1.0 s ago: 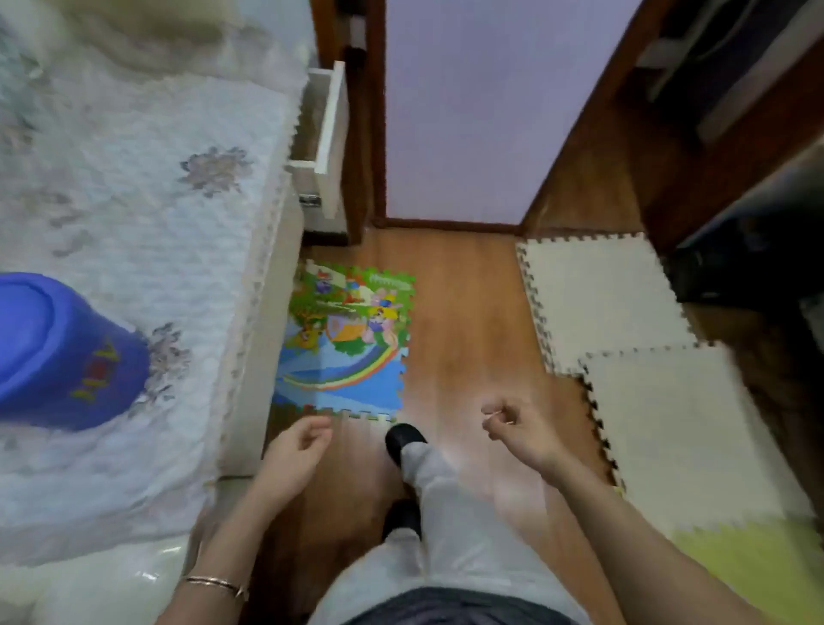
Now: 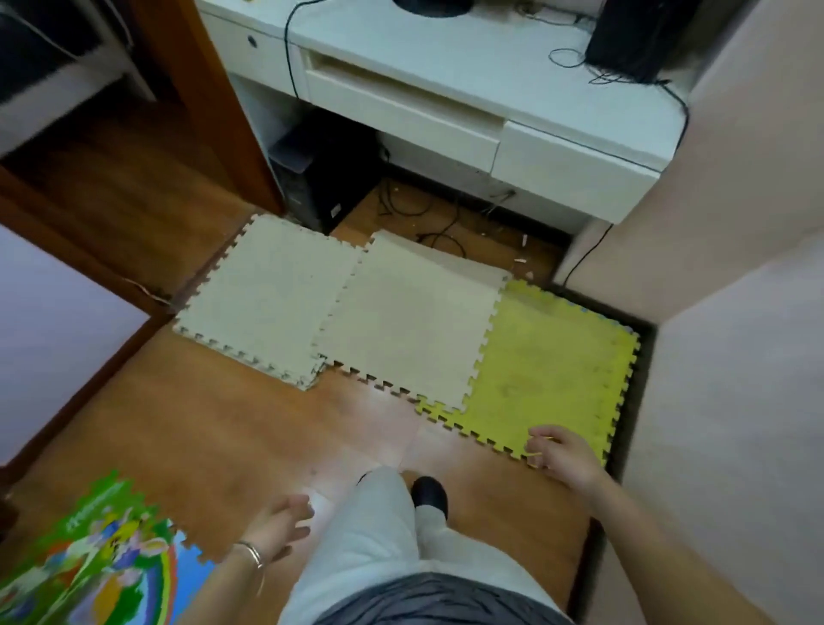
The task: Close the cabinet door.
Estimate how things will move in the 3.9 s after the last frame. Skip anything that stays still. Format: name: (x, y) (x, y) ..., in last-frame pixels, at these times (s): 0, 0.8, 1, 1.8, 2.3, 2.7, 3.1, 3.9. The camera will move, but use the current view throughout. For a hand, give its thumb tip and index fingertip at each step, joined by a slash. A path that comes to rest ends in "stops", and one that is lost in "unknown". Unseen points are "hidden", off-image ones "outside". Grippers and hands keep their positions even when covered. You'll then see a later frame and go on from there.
left hand: (316, 503)/(314, 501) (431, 240)/(431, 243) (449, 240)/(449, 244) outside unknown
right hand: (530, 445)/(526, 438) (580, 350)/(580, 340) (604, 340)/(608, 332) outside unknown

